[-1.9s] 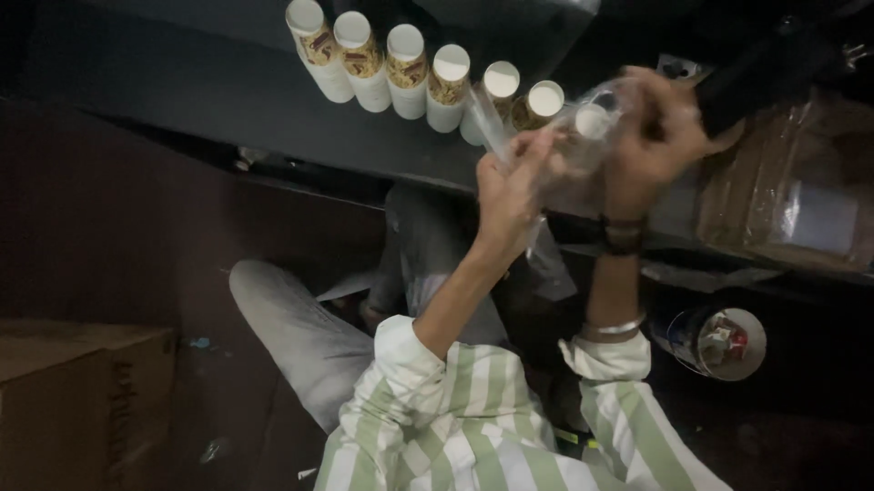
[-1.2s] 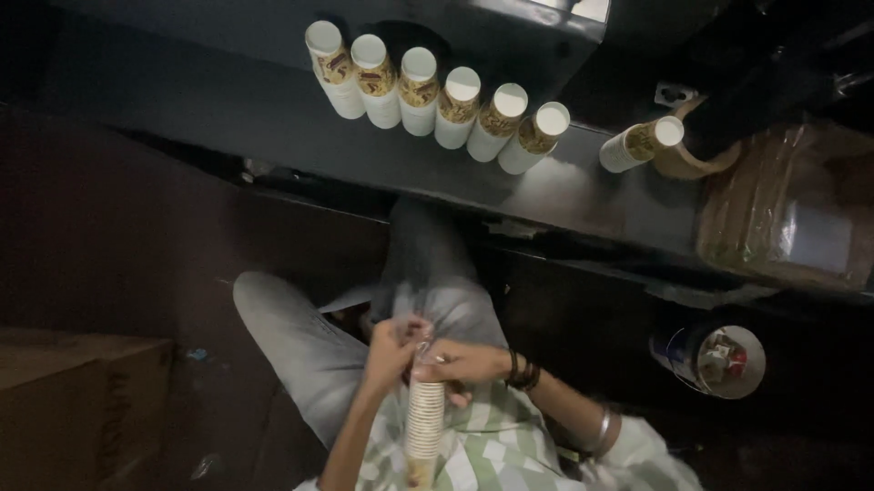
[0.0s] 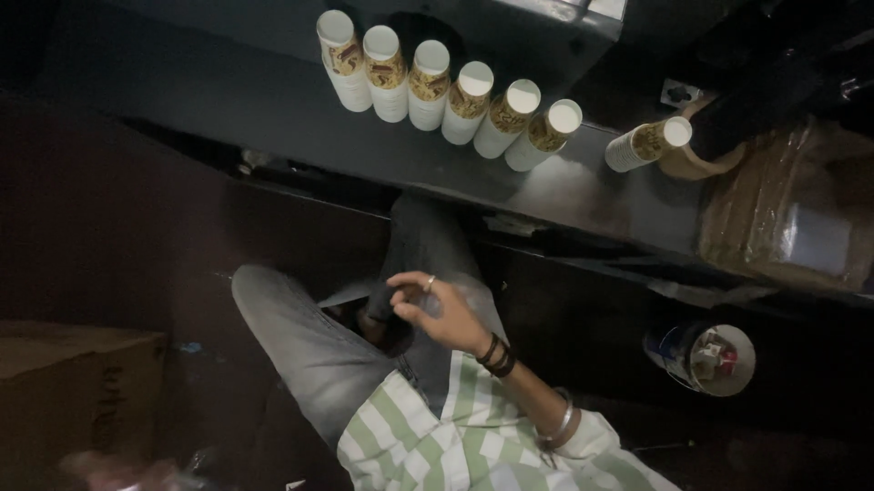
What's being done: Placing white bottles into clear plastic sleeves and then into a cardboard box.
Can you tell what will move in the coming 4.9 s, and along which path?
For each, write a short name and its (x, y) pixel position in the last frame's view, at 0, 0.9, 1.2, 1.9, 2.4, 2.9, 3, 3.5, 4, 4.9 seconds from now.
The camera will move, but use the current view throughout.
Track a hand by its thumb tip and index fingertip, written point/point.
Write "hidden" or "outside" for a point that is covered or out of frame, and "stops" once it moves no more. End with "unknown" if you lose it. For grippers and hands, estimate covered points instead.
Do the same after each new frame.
white bottle-like cup stack with gold print: (544, 135) (544, 135) (544, 135) (544, 135) (544, 135) (554, 140) (547, 204) (428, 416) (414, 372) hidden
clear plastic sleeve: hidden (380, 352) (390, 369) (363, 341) (461, 306) (557, 139) (545, 204) (427, 409) (417, 375) hidden
bunch of clear plastic sleeves: hidden (363, 334) (342, 328) (353, 314) (415, 297) (477, 195) (468, 234) (395, 329) (382, 306) (367, 345)
right hand: (399, 309)/(391, 284) (391, 343)/(395, 339) (406, 342)/(391, 342) (411, 345)/(408, 360) (487, 303)/(477, 302) (563, 146)/(585, 128) (540, 194)/(556, 177) (431, 347)/(428, 366) (420, 317)/(406, 307) (379, 340)/(377, 329)

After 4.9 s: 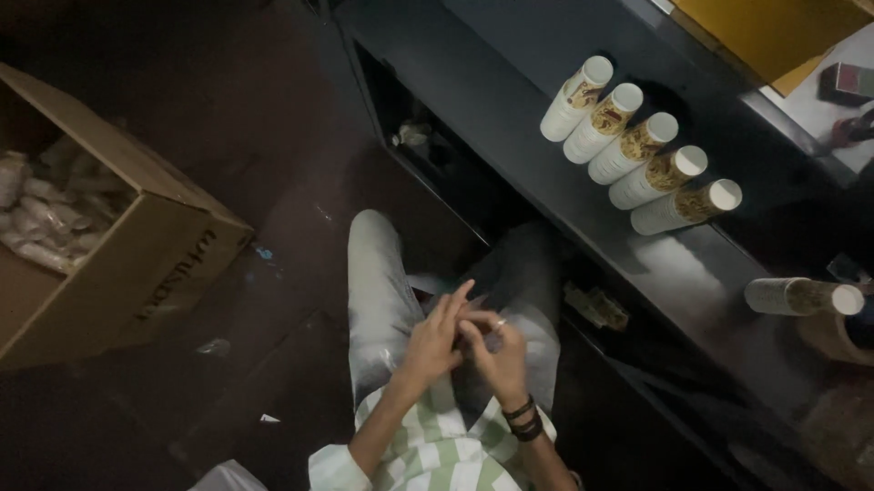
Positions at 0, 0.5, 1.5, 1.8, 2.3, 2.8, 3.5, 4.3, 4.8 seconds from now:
white bottle-like cup stack with gold print: (686, 207) (686, 207) (686, 207) (686, 207) (686, 207) (686, 207) (686, 207) (632, 253) (418, 417)
clear plastic sleeve: hidden (493, 315) (497, 337) (449, 345) (428, 338) (465, 359) (524, 342) (636, 246) (422, 409)
clear plastic sleeve: hidden hidden hidden (458, 290) (451, 292) (435, 294) (502, 269) (556, 226) (459, 302)
bunch of clear plastic sleeves: (444, 325) (426, 349) (474, 315) hidden hidden hidden hidden hidden hidden
left hand: (464, 340)/(461, 282) (477, 340)/(484, 283) (474, 317)/(486, 317) (477, 330)/(490, 315) (481, 328)/(487, 323) (470, 328)/(468, 336) (532, 312)/(526, 324) (590, 250)/(586, 250) (476, 336)/(478, 333)
right hand: (464, 325)/(463, 315) (478, 322)/(484, 324) (512, 329)/(502, 344) (493, 322)/(482, 306) (498, 324)/(488, 304) (501, 337)/(488, 348) (567, 330)/(554, 331) (633, 258)/(647, 245) (462, 376)/(447, 384)

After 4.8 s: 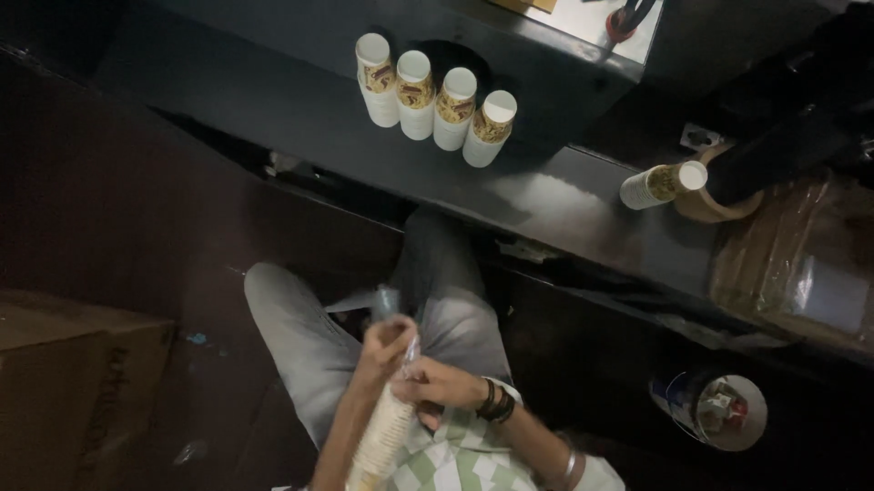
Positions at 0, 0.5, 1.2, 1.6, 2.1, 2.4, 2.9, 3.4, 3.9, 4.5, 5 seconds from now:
white bottle-like cup stack with gold print: (382, 436) (429, 368) hidden hidden hidden hidden hidden hidden hidden hidden hidden
white bottle-like cup stack with gold print: (489, 128) (489, 128) (489, 128) (489, 128) (489, 128) (489, 128) (489, 128) (489, 128) (489, 128) (489, 128) (500, 183)
clear plastic sleeve: (385, 427) (428, 365) hidden hidden hidden hidden hidden hidden hidden hidden hidden
clear plastic sleeve: (385, 307) (382, 312) (144, 437) (390, 329) (403, 334) (401, 340) (402, 337) (405, 346) (403, 357) (454, 272) (503, 179)
left hand: (414, 331)/(416, 327) (404, 333)/(413, 326) (160, 402)/(143, 381) (402, 342)/(374, 300) (416, 357)/(389, 306) (419, 353)/(400, 315) (389, 335)/(402, 340) (409, 329)/(415, 322) (397, 337)/(399, 343) (446, 248)/(460, 246) (465, 210)/(471, 204)
right hand: (404, 380)/(397, 393) (423, 298)/(411, 290) (418, 311)/(417, 283) (387, 336)/(382, 322) (403, 327)/(402, 322) (409, 324)/(413, 323) (409, 325)/(412, 312) (418, 315)/(407, 306) (421, 329)/(417, 347) (496, 229)/(491, 229) (505, 182)/(517, 161)

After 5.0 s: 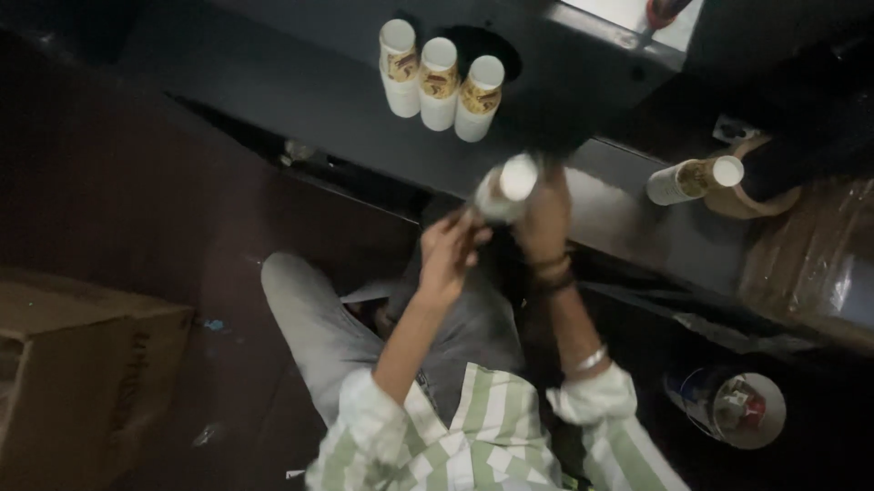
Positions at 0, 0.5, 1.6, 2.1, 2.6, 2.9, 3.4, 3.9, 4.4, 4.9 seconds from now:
white bottle-like cup stack with gold print: (505, 188) (417, 424) hidden hidden hidden hidden hidden hidden hidden hidden
clear plastic sleeve: (508, 184) (419, 415) hidden hidden hidden hidden hidden hidden hidden hidden
left hand: (469, 215)/(476, 208) (426, 340)/(430, 331) (312, 314)/(331, 305) outside/(555, 482) outside outside outside outside outside/(567, 488) outside
right hand: (510, 188)/(522, 167) (424, 362)/(420, 376) (424, 311)/(434, 279) (425, 293)/(431, 268) stops

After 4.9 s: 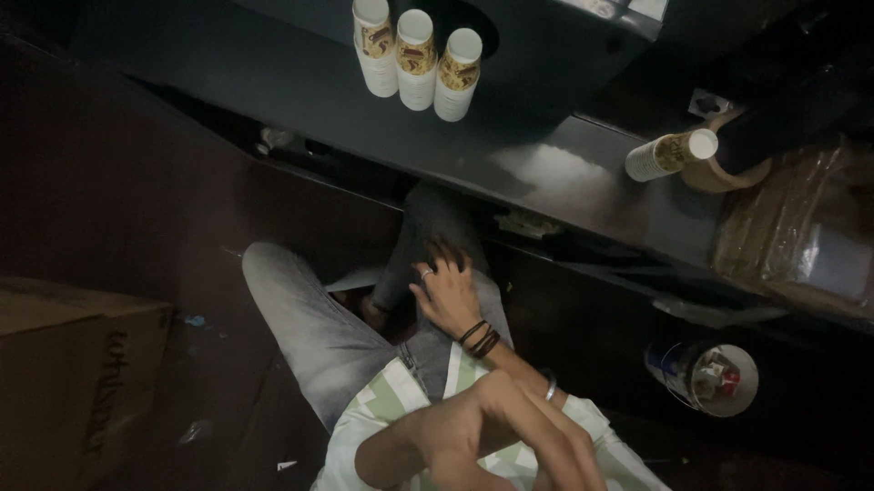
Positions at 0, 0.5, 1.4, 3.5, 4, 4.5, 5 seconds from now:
left hand: outside/(562, 490) outside outside unknown

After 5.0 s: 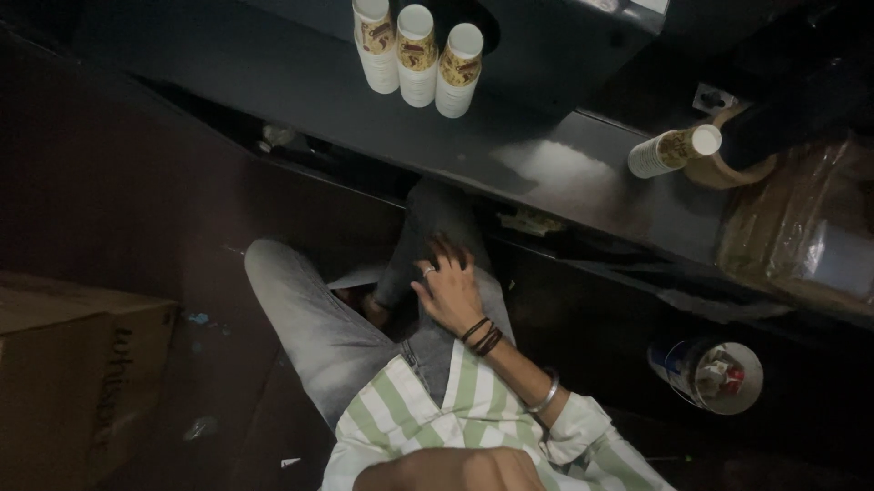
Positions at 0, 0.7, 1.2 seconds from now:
left hand: (466, 458)/(450, 462) outside outside

